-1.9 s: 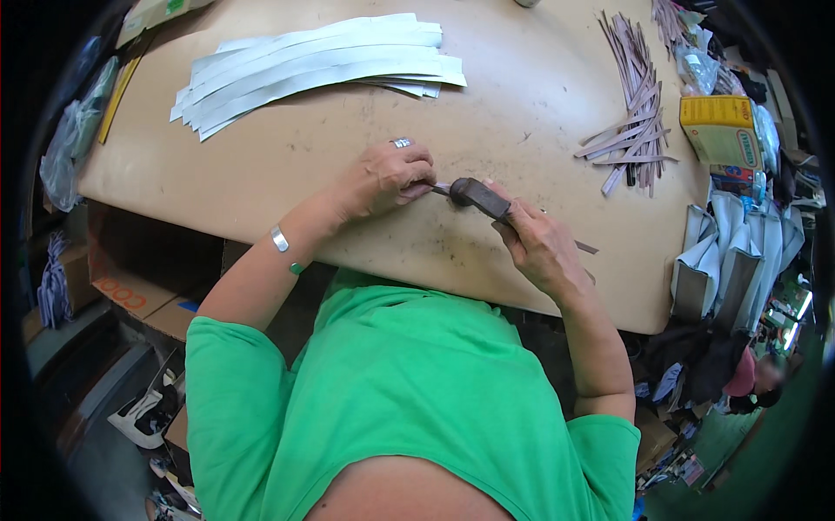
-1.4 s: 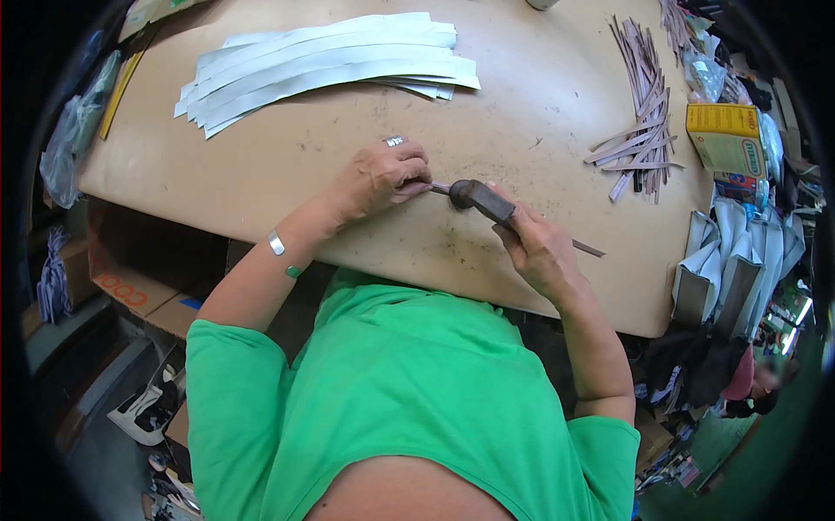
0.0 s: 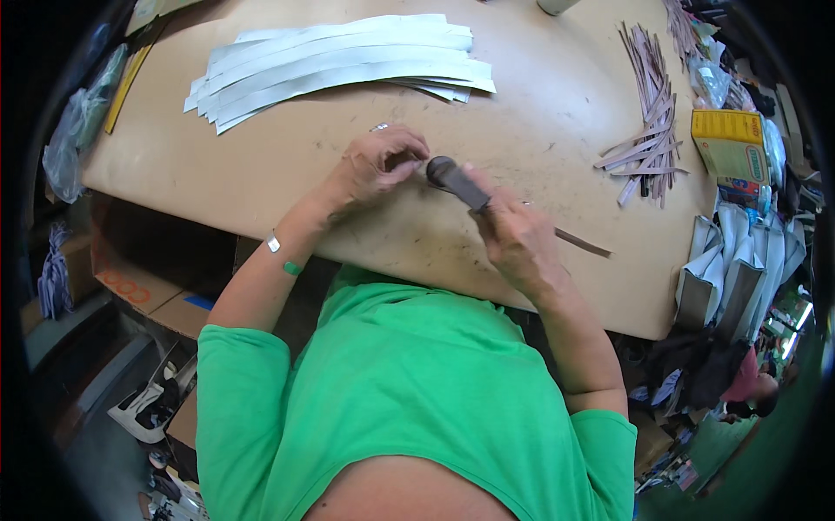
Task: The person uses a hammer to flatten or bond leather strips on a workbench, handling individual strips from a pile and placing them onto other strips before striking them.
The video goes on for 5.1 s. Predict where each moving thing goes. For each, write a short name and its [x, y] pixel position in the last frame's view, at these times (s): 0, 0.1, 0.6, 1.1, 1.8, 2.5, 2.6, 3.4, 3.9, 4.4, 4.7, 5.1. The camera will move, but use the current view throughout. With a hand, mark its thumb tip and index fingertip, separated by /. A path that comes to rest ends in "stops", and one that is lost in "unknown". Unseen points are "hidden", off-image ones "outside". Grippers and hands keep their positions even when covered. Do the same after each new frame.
wooden-handled cobbler's hammer: [470, 194] [461, 199] [548, 289] [573, 278] [565, 222] [594, 238] [594, 238] [594, 238] [594, 238] [594, 238] [582, 227] [581, 254]
narrow folded brown leather strip: [502, 208] [515, 209] [560, 227] hidden hidden hidden hidden hidden hidden hidden hidden hidden
white-backed brown leather strip: hidden hidden hidden hidden hidden [233, 63] [144, 91] [404, 164] [434, 179] stops
left hand: [411, 163]/[420, 153] [416, 150]/[426, 137] [562, 235]/[584, 229] [533, 79]/[531, 65] [396, 70]/[397, 63] [169, 31]/[184, 29] unknown
right hand: [476, 217]/[460, 170] [472, 223]/[454, 178] [542, 306]/[550, 274] [572, 298]/[573, 283] [563, 202]/[568, 185] [409, 100]/[399, 67] [408, 97]/[398, 67] [514, 219]/[517, 194] [531, 227]/[545, 194] [564, 246]/[585, 225] [568, 243]/[591, 226] [569, 274]/[587, 257]

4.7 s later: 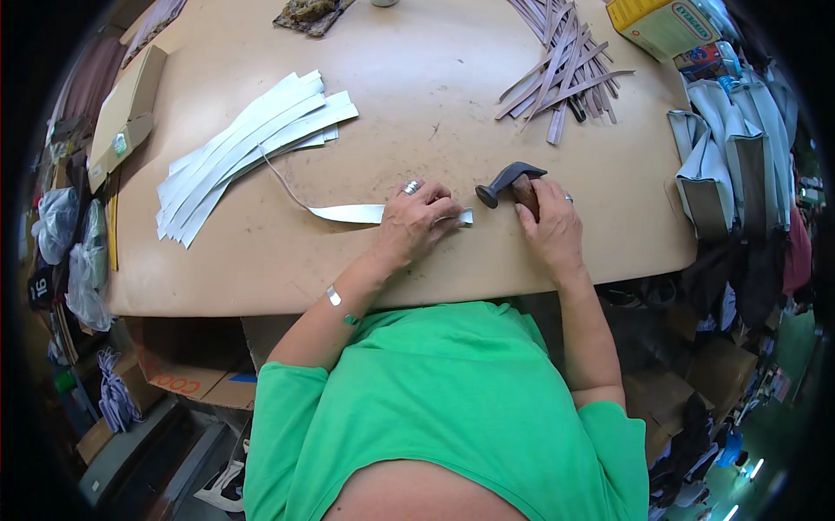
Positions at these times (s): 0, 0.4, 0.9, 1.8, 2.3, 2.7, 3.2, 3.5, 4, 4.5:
wooden-handled cobbler's hammer: [523, 189] [528, 218] [523, 229] [511, 227] [513, 227] [509, 214] [535, 213] [539, 204] [538, 211] [528, 218]
white-backed brown leather strip: [348, 214] [347, 214] [345, 209] [347, 210] [345, 209] [343, 209] [401, 202] [379, 201] [362, 227] [378, 224]
left hand: [455, 224]/[454, 215] [457, 221]/[454, 214] [457, 219]/[458, 216] [453, 223]/[460, 215] [443, 219]/[442, 213] [446, 219]/[447, 212] [476, 206]/[475, 204] [458, 211]/[442, 201] [275, 218]/[267, 218] [466, 220]/[468, 205]
right hand: [519, 211]/[534, 183] [529, 243]/[539, 217] [528, 247]/[524, 212] [528, 242]/[509, 209] [528, 240]/[508, 210] [526, 234]/[507, 201] [546, 232]/[538, 207] [553, 229]/[544, 197] [549, 236]/[539, 203] [534, 241]/[532, 201]

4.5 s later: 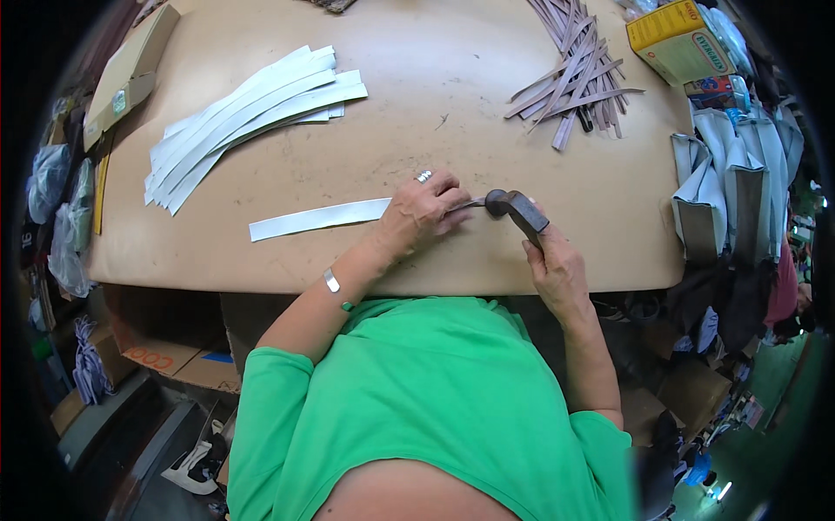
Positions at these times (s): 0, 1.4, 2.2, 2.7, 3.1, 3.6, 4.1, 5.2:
wooden-handled cobbler's hammer: [526, 219] [531, 215] [513, 217] [504, 218] [483, 215] [525, 186] [528, 194] [528, 194]
white-backed brown leather strip: [372, 210] [345, 218] [349, 217] [337, 221] [414, 213] [440, 226] [430, 208] [547, 230]
left hand: [462, 215]/[465, 200] [466, 202]/[463, 199] [453, 203]/[452, 201] [437, 207]/[437, 202] [432, 206]/[431, 200] [425, 206]/[427, 200] [436, 212]/[436, 208] [431, 203]/[430, 197]
right hand: [528, 243]/[532, 203] [525, 243]/[533, 215] [516, 243]/[514, 204] [511, 242]/[511, 208] [503, 241]/[488, 198] [523, 204]/[533, 188] outside [751, 200]/[778, 183]

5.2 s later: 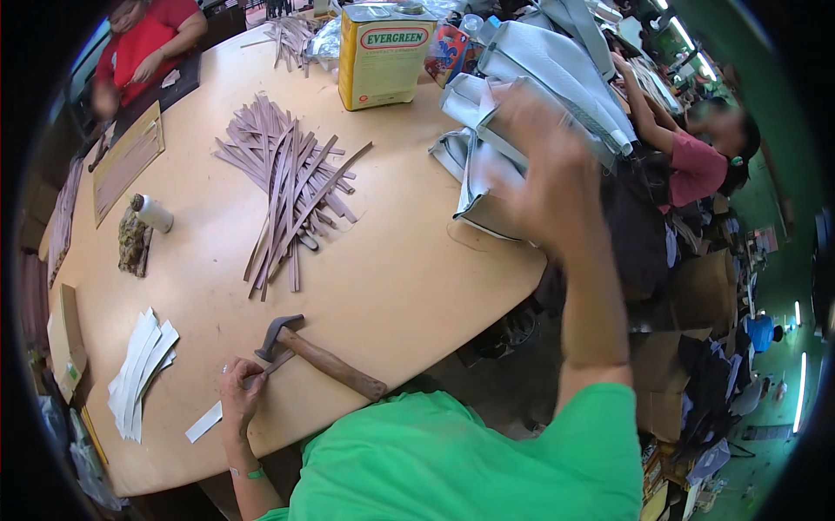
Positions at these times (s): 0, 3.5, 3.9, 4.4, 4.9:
white-backed brown leather strip: [219, 412] [253, 388] stops
stack of white leather strips: [138, 367] [181, 332] [188, 329] [190, 322] [190, 322]
bundle of grey and brown fabric panels: [561, 85] hidden [95, 438] [97, 415] [97, 415]
bundle of grey and brown fabric panels: [485, 163] [485, 163] [485, 163] [485, 163] [519, 154]
left hand: [261, 377]/[257, 374] [155, 355]/[145, 347] [184, 384]/[170, 373] [169, 372]/[162, 361] [228, 340]/[224, 327]

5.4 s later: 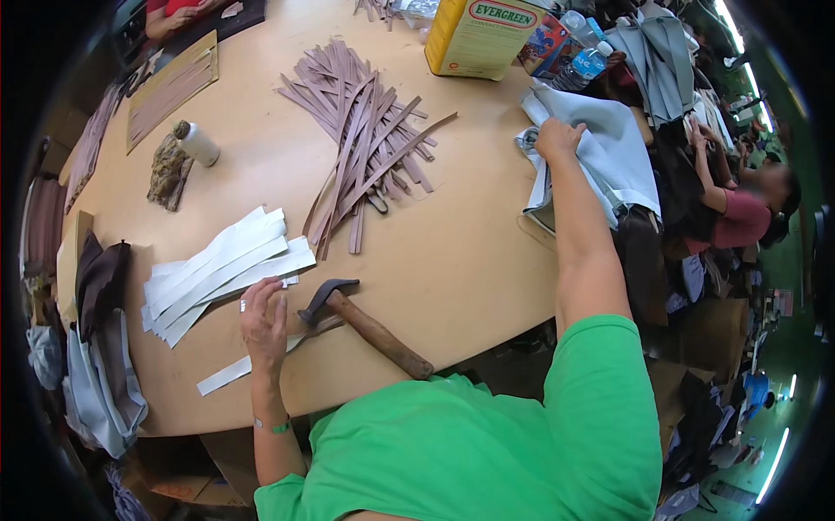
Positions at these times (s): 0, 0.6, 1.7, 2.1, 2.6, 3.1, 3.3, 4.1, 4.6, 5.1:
wooden-handled cobbler's hammer: [352, 315] [352, 315] [352, 315] [352, 315] [352, 315] [384, 280] [432, 264] [383, 328] [374, 325] [365, 335]
white-backed brown leather strip: [290, 344] [290, 344] [290, 344] [290, 344] [290, 344] [276, 348] [268, 354] [284, 335] stops
bundle of grey and brown fabric panels: [598, 159] [606, 141] hidden [66, 364] [78, 373] stops
left hand: [280, 301]/[278, 286] [360, 291]/[358, 255] unknown
right hand: [543, 145]/[549, 130] [696, 126]/[700, 98] [60, 351]/[54, 332] [94, 346]/[96, 342] [235, 336]/[221, 317] [396, 299]/[399, 273] [435, 283]/[445, 258] [412, 332]/[375, 313] [406, 328]/[364, 312] [396, 333]/[355, 318]

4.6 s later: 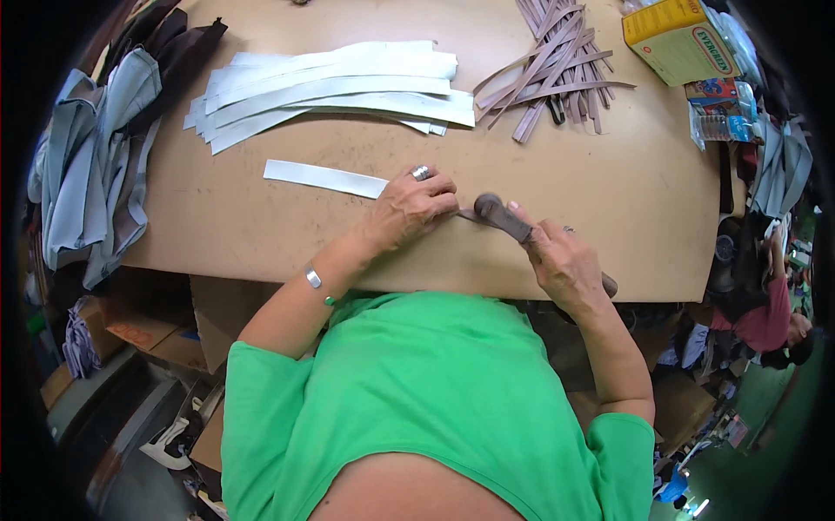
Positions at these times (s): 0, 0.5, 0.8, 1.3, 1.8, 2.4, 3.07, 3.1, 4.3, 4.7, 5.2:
wooden-handled cobbler's hammer: [511, 224] [497, 229] [496, 226] [476, 225] [465, 212] [490, 231] [480, 223] [477, 220] [480, 218] [468, 218] [483, 223]
white-backed brown leather strip: [376, 189] [372, 184] [373, 182] [365, 179] [358, 177] [438, 208] stops
left hand: [449, 212]/[450, 207] [435, 206]/[436, 204] [427, 205]/[431, 203] [421, 203]/[421, 200] [414, 200]/[412, 197] [420, 207]/[420, 202] [411, 205]/[410, 199] [410, 205]/[409, 198] [407, 205]/[406, 202] [400, 205]/[401, 198] [407, 208]/[409, 201]
right hand: [530, 244]/[509, 205] [518, 244]/[497, 206] [517, 243]/[490, 208] [504, 238]/[473, 203] [494, 230]/[459, 196] [516, 246]/[484, 212] [502, 241]/[469, 204] [501, 238]/[468, 202] [505, 239]/[471, 200] [496, 235]/[459, 199] [505, 240]/[473, 206]

